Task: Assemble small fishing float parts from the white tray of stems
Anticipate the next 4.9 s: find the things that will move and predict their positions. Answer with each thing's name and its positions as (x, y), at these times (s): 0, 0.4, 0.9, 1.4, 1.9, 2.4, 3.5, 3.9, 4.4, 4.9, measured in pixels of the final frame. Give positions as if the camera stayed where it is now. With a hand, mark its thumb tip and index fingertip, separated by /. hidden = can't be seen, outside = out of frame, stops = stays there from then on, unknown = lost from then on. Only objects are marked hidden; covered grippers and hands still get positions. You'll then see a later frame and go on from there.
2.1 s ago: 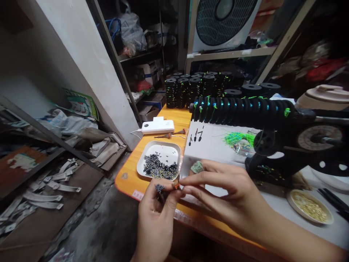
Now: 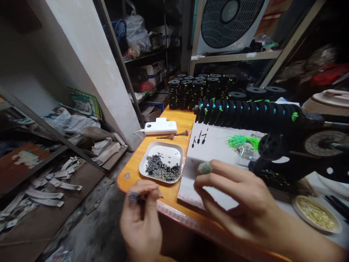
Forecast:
bunch of grey rubber stoppers on wires: (134, 197) (165, 182) (182, 186) (182, 188) (160, 191) (169, 192) (145, 151) (159, 156) (157, 146) (155, 157)
bunch of orange and grey beads on wires: (150, 194) (181, 190) stops
left hand: (151, 187)/(155, 193) (175, 189)/(173, 176) (190, 187)/(193, 185) (188, 187)/(187, 183) (171, 189)/(173, 204) (178, 191)/(180, 199) (151, 156)/(152, 157) (162, 161)/(156, 165) (167, 153)/(161, 158) (154, 162)/(157, 163)
right hand: (203, 188)/(196, 194) (200, 185)/(197, 192) (192, 182)/(185, 185) (195, 183)/(189, 189) (196, 182)/(187, 188) (192, 194)/(182, 191) (202, 177)/(197, 184) (203, 178)/(197, 185) (203, 179)/(197, 184) (202, 177)/(199, 181)

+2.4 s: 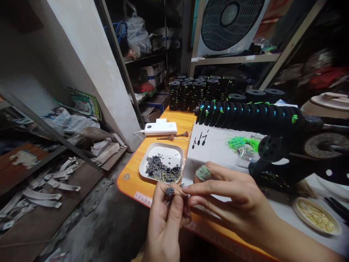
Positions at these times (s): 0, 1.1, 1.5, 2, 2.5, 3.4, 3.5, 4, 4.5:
bunch of grey rubber stoppers on wires: (170, 193) (145, 152) (159, 157) (157, 147) (156, 158) (162, 156) (164, 170) (168, 184) (160, 181)
left hand: (180, 192)/(181, 200) (152, 157)/(152, 158) (162, 162)/(156, 166) (167, 154)/(162, 159) (154, 163)/(157, 163) (175, 162)/(171, 168) (177, 168)/(174, 176) (182, 183)/(179, 193) (187, 188)/(179, 190)
right hand: (194, 195)/(183, 192) (203, 178)/(198, 185) (204, 179)/(199, 186) (204, 180)/(199, 185) (204, 178)/(201, 183) (202, 177)/(200, 183) (202, 182)/(202, 189) (203, 195)/(206, 207) (202, 191)/(201, 202)

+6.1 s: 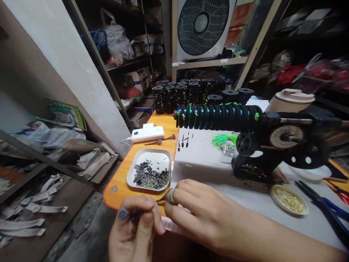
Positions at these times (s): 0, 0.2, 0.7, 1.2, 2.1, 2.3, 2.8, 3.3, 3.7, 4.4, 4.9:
bunch of grey rubber stoppers on wires: (146, 188) (144, 188) (166, 196) (165, 195) (146, 201) (147, 201) (144, 207) (146, 195) (152, 190) (157, 191) (147, 186)
bunch of orange and grey beads on wires: (164, 199) (164, 199) (164, 199) (164, 199) (164, 199) (164, 199) (164, 199) (164, 199) (161, 196) (168, 189) (151, 188)
right hand: (168, 219)/(177, 223) (174, 204)/(178, 212) (175, 191)/(170, 198) (175, 191)/(170, 197) (177, 189)/(172, 195) (176, 193)/(170, 197) (175, 197)/(172, 206) (180, 190)/(182, 198) (181, 192)/(178, 198) (179, 186)/(171, 187) (181, 184)/(178, 190)

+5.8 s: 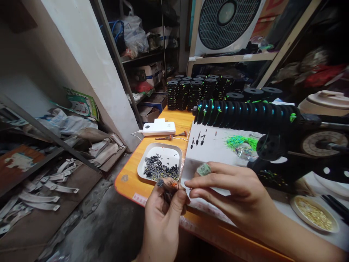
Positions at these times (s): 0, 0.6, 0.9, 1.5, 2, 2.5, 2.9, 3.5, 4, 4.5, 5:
bunch of grey rubber stoppers on wires: (160, 183) (139, 188) (159, 183) (183, 188) (184, 188) (158, 199) (161, 198) (160, 201) (156, 190) (183, 196) (162, 192)
bunch of orange and grey beads on wires: (173, 185) (149, 186) (174, 190) stops
left hand: (185, 187)/(180, 190) (155, 188)/(153, 192) (167, 188)/(167, 181) (191, 188)/(191, 194) (189, 190)/(190, 194) (163, 194)/(168, 204) (165, 196)/(170, 208) (167, 195)/(172, 206) (166, 188)/(170, 196) (188, 194)/(188, 207) (172, 193)/(175, 206)
right hand: (195, 187)/(190, 190) (207, 177)/(201, 184) (199, 184)/(201, 191) (195, 184)/(189, 190) (196, 183)/(190, 190) (193, 187)/(188, 192) (193, 188)/(186, 194) (191, 194)/(186, 201) (200, 187)/(198, 195) (193, 190)/(186, 197) (198, 184)/(191, 188)

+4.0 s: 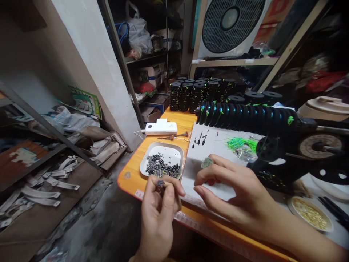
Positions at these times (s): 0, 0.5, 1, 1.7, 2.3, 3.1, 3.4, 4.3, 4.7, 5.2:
bunch of grey rubber stoppers on wires: (160, 185) (185, 191) (166, 186) (169, 189) (114, 158) (178, 160) (172, 151) (172, 183) (168, 175) (165, 177)
left hand: (170, 183)/(173, 191) (190, 189)/(190, 202) (175, 188)/(178, 200) (177, 190)/(179, 201) (131, 156)/(128, 163) (181, 166)/(176, 166) (178, 165)/(176, 164) (183, 187)/(185, 180) (189, 191)/(183, 187) (187, 190)/(183, 191)
right hand: (202, 183)/(200, 190) (195, 186)/(189, 191) (200, 180)/(193, 184) (196, 193)/(188, 197) (207, 175)/(201, 181) (216, 169)/(216, 175) (213, 171)/(211, 177) (206, 182)/(202, 187) (208, 181)/(203, 188) (207, 182)/(202, 190)

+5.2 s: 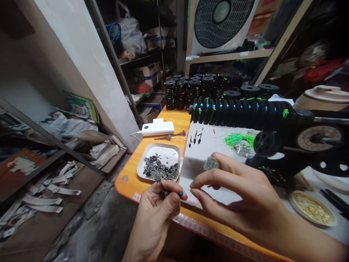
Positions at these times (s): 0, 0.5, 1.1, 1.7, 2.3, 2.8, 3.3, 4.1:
bunch of grey rubber stoppers on wires: (159, 180) (160, 180) (148, 189) (163, 173) (158, 168) (159, 174) (162, 171) (163, 150)
small black float seat with blue band: (181, 194) (182, 194) (188, 189) (196, 170) (200, 170) (192, 172) (204, 167) hidden
left hand: (181, 193)/(177, 193) (181, 191)/(177, 187) (176, 191)/(177, 195) (180, 176)/(181, 169) (179, 177)/(176, 179) (185, 172)/(187, 176) (182, 173)/(177, 164) (188, 154)/(182, 152)
right hand: (200, 183)/(195, 193) (195, 198)/(179, 190) (196, 188)/(189, 195) (205, 166)/(200, 172) (213, 175)/(197, 173) (196, 173)/(192, 177) (212, 167)/(206, 170) outside

